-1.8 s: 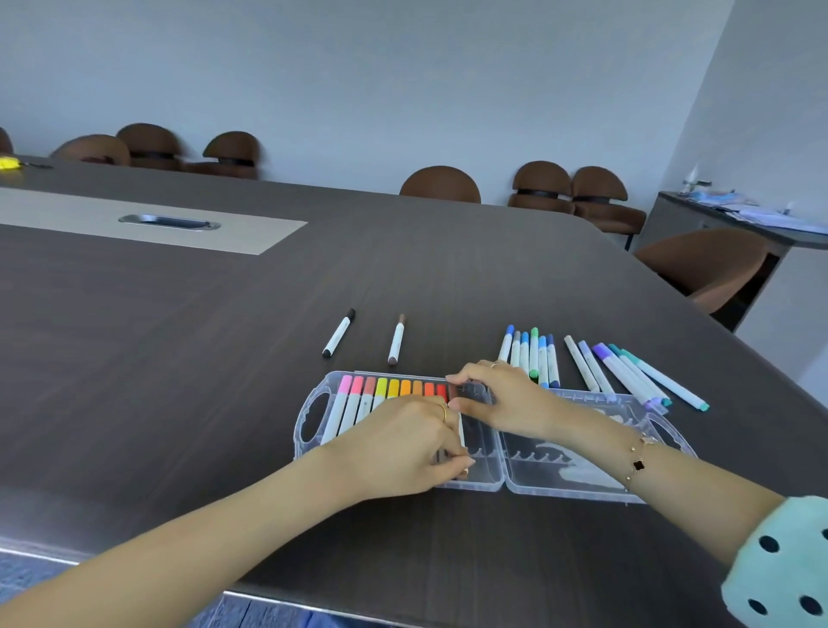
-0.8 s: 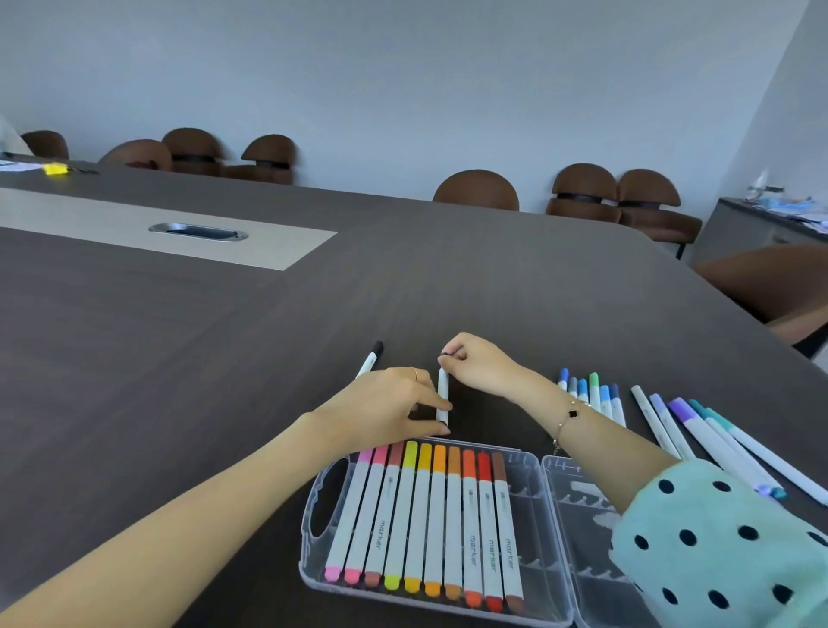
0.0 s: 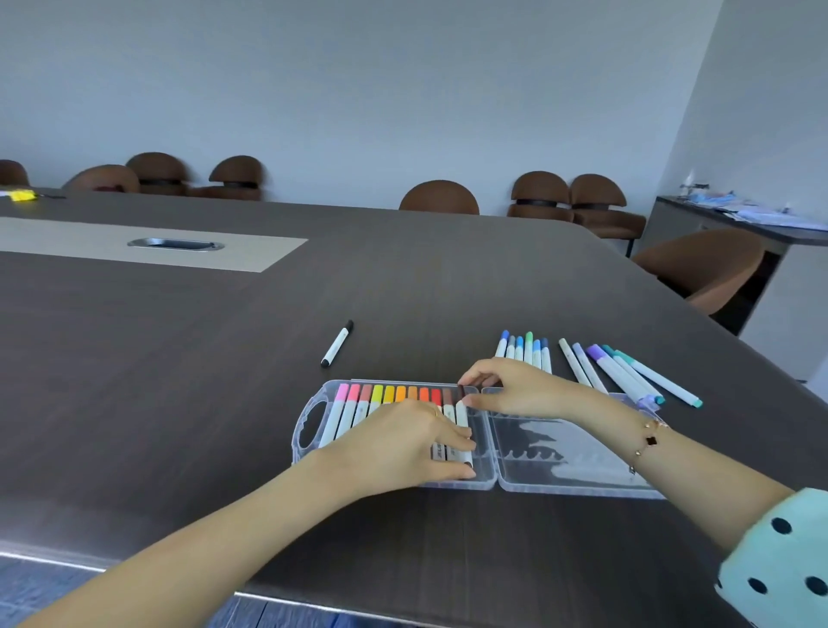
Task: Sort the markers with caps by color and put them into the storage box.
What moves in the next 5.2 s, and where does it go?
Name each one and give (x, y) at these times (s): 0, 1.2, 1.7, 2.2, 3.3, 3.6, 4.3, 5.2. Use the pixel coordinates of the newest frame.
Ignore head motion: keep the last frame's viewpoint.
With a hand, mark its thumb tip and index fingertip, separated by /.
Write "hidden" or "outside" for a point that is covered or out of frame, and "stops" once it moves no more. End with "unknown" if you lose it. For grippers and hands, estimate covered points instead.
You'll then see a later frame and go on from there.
black-capped marker: (336, 344) (341, 345) (400, 347) (471, 425) (471, 433) (470, 436) (470, 446) (470, 446)
left hand: (475, 465)/(478, 438) (331, 366)/(342, 357) (391, 361)/(408, 348) (491, 466)/(500, 438) (476, 471)/(502, 455) (483, 444)/(501, 440) (514, 333)/(527, 330) (534, 327)/(543, 325)
right hand: (461, 397)/(456, 388) (359, 326)/(364, 320) (390, 318)/(390, 324) (460, 394)/(459, 381) (459, 400)/(465, 386) (470, 392)/(473, 386) (530, 364)/(534, 366) (551, 358)/(556, 358)

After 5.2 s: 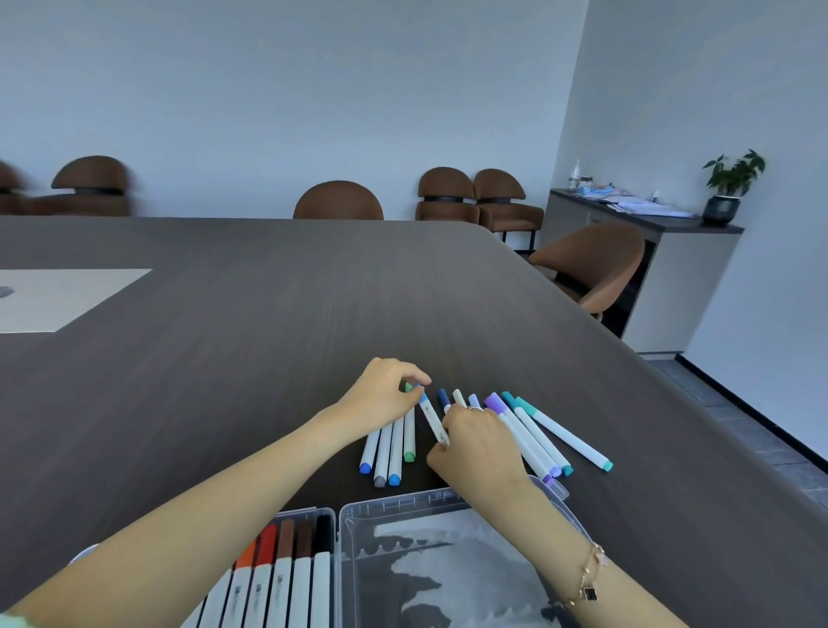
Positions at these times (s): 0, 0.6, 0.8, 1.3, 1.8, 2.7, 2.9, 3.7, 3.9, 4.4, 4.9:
light blue-capped marker: (433, 420) (362, 576) (367, 586) stops
sky blue-capped marker: (396, 448) (396, 448) (396, 448) (396, 448) (391, 437) (384, 521) (384, 580) (386, 591) stops
royal blue-capped marker: (370, 449) (370, 449) (370, 449) (370, 449) (370, 449) (370, 449) (370, 449) (370, 449) (370, 449) (363, 421) (378, 526)
left hand: (419, 383)/(431, 377) (365, 517)/(368, 496) (367, 533)/(375, 506) (352, 491)/(360, 475) (390, 383)/(406, 386) (379, 448)/(380, 441) (378, 501)/(379, 495) (363, 465)/(365, 462) (346, 411)/(351, 401) (376, 387)/(371, 387) (385, 460)/(368, 453)
right hand: (439, 431)/(444, 430) (328, 609)/(340, 539) outside/(354, 614) (354, 598)/(397, 596) (379, 452)/(410, 467) (369, 558)/(418, 566) (362, 625)/outside (357, 627)/(426, 610) (368, 471)/(395, 482) (344, 436)/(368, 440) (377, 547)/(421, 547)

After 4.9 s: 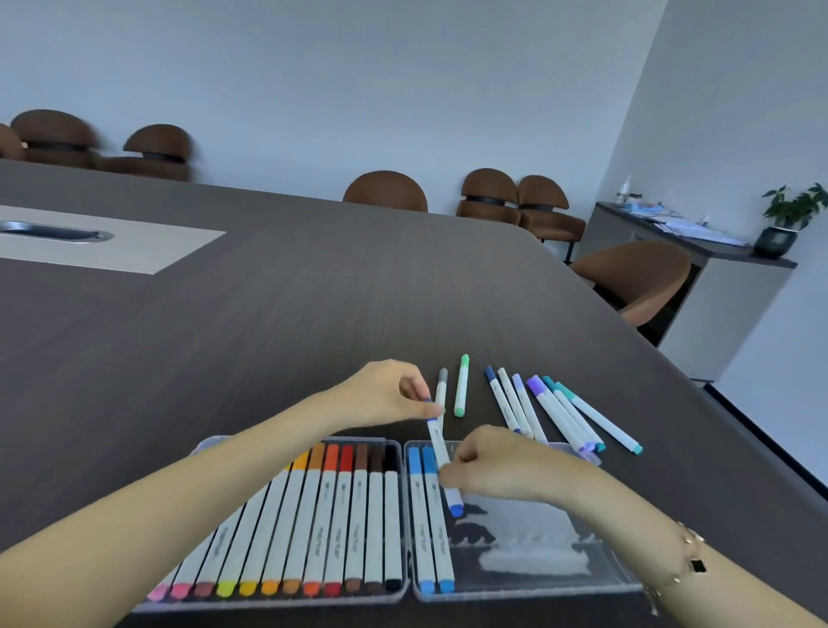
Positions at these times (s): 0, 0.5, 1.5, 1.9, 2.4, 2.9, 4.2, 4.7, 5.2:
royal blue-capped marker: (441, 457) (455, 525) (442, 511) stops
navy-capped marker: (502, 399) (502, 399) (493, 394) (485, 419) (479, 509) (466, 516) (452, 510) stops
light green-capped marker: (462, 386) (462, 386) (462, 386) (462, 386) (462, 386) (462, 386) (462, 386) (459, 391) (485, 404)
left hand: (447, 409)/(430, 403) (460, 457)/(446, 442) (477, 360)/(489, 362) (483, 371)/(477, 374) (477, 438)/(472, 435) (468, 450)/(465, 442) (466, 355)/(466, 359) (478, 362)/(462, 359) (495, 370)/(481, 372)
right hand: (441, 472)/(482, 473) (438, 533)/(466, 534) (490, 402)/(516, 413) (487, 422)/(506, 435) (469, 512)/(491, 532) (459, 513)/(473, 527) (565, 413)/(577, 419) (571, 406)/(589, 415) (571, 396)/(584, 409)

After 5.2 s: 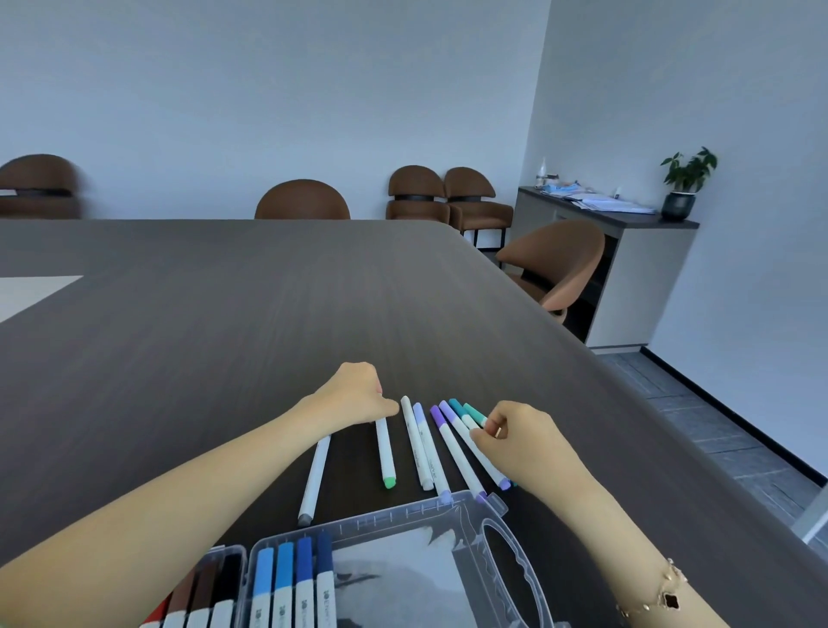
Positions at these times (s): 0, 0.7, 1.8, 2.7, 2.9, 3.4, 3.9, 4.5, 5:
light green-capped marker: (384, 447) (379, 550) outside outside outside (354, 601) stops
mint green-capped marker: (477, 416) (477, 416) (477, 416) (477, 416) (477, 416) (500, 432) (478, 428) (385, 597) (382, 614)
left hand: (391, 403)/(376, 408) (375, 450)/(360, 456) (370, 542)/(360, 530) (367, 541)/(337, 528) (366, 544)/(339, 531) (461, 393)/(465, 391) (464, 389)/(452, 385) (387, 520)/(373, 509) (384, 542)/(371, 513)
right hand: (474, 422)/(490, 437) (358, 531)/(394, 564) (323, 621)/outside outside outside (515, 441)/(527, 441) (500, 442)/(514, 462) (365, 614)/outside outside

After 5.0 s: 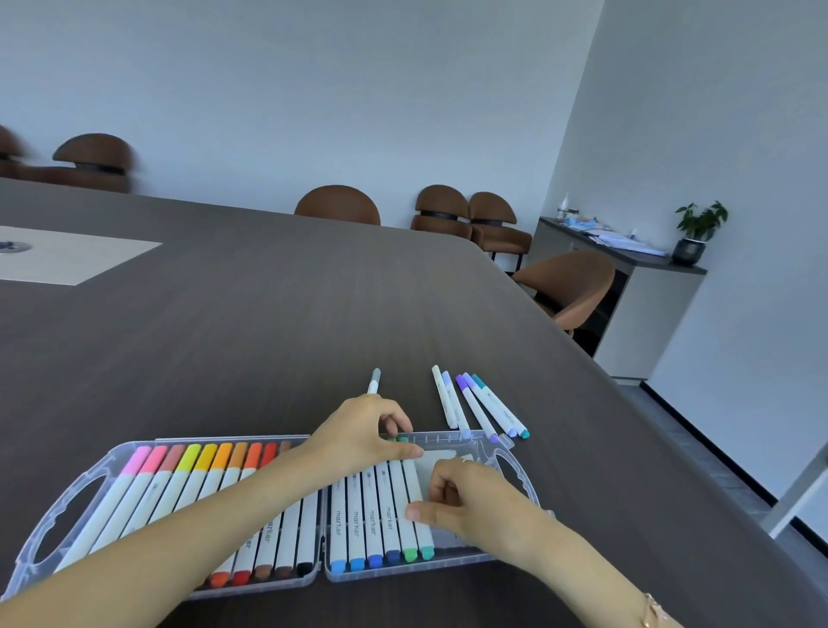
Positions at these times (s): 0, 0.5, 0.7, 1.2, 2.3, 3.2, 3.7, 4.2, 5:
dark teal-capped marker: (501, 407) (501, 407) (501, 407) (500, 398) (431, 503) (422, 490) stops
pale lavender-capped marker: (457, 405) (457, 405) (457, 405) (457, 405) (457, 405) (457, 405) (456, 406) (449, 402) (446, 505)
left hand: (425, 447)/(415, 431) (429, 385)/(433, 383) (450, 362)/(455, 365) (482, 363)/(477, 358) (440, 445)/(437, 437) (437, 356)/(437, 353) (455, 366)/(455, 367) (451, 363)/(452, 370) (450, 448)/(442, 438)
right hand: (400, 505)/(432, 507) (492, 395)/(504, 408) (503, 398)/(510, 401) (497, 392)/(502, 402) (413, 488)/(449, 498) (453, 394)/(469, 404) (451, 387)/(471, 401) (445, 389)/(461, 395) (429, 482)/(462, 500)

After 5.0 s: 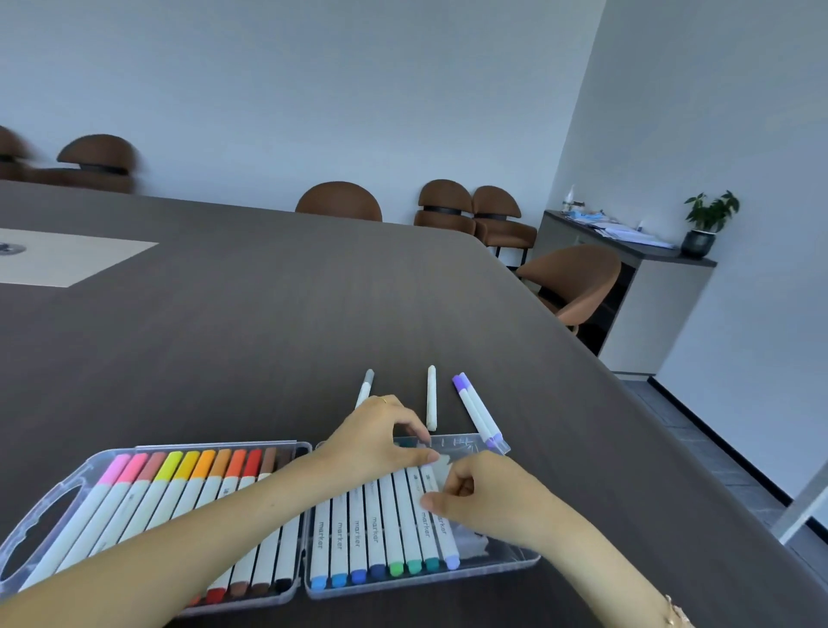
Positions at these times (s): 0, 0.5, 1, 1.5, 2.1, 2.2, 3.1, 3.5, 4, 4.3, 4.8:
light purple-capped marker: (481, 407) (481, 407) (481, 407) (466, 402) (453, 503) stops
violet-capped marker: (474, 410) (474, 410) (474, 410) (459, 420) (450, 419) (450, 419) (448, 411) (475, 422) (466, 501) (468, 506) (468, 510)
white-capped marker: (432, 398) (432, 398) (432, 398) (423, 402) (412, 391) stops
left hand: (442, 453)/(434, 442) (438, 403)/(439, 404) (473, 372)/(473, 377) (448, 370)/(440, 376) (449, 442)/(441, 431) (447, 445)/(437, 441) (426, 381)/(424, 387) (440, 381)/(445, 376) (468, 443)/(464, 437) stops
right hand: (419, 490)/(453, 510) (453, 430)/(483, 447) (477, 392)/(495, 399) (474, 408)/(488, 409) (436, 487)/(464, 511) (432, 488)/(457, 515) (451, 406)/(458, 409) (469, 416)/(476, 428) (454, 481)/(473, 503) (450, 486)/(485, 502) (452, 497)/(489, 505)

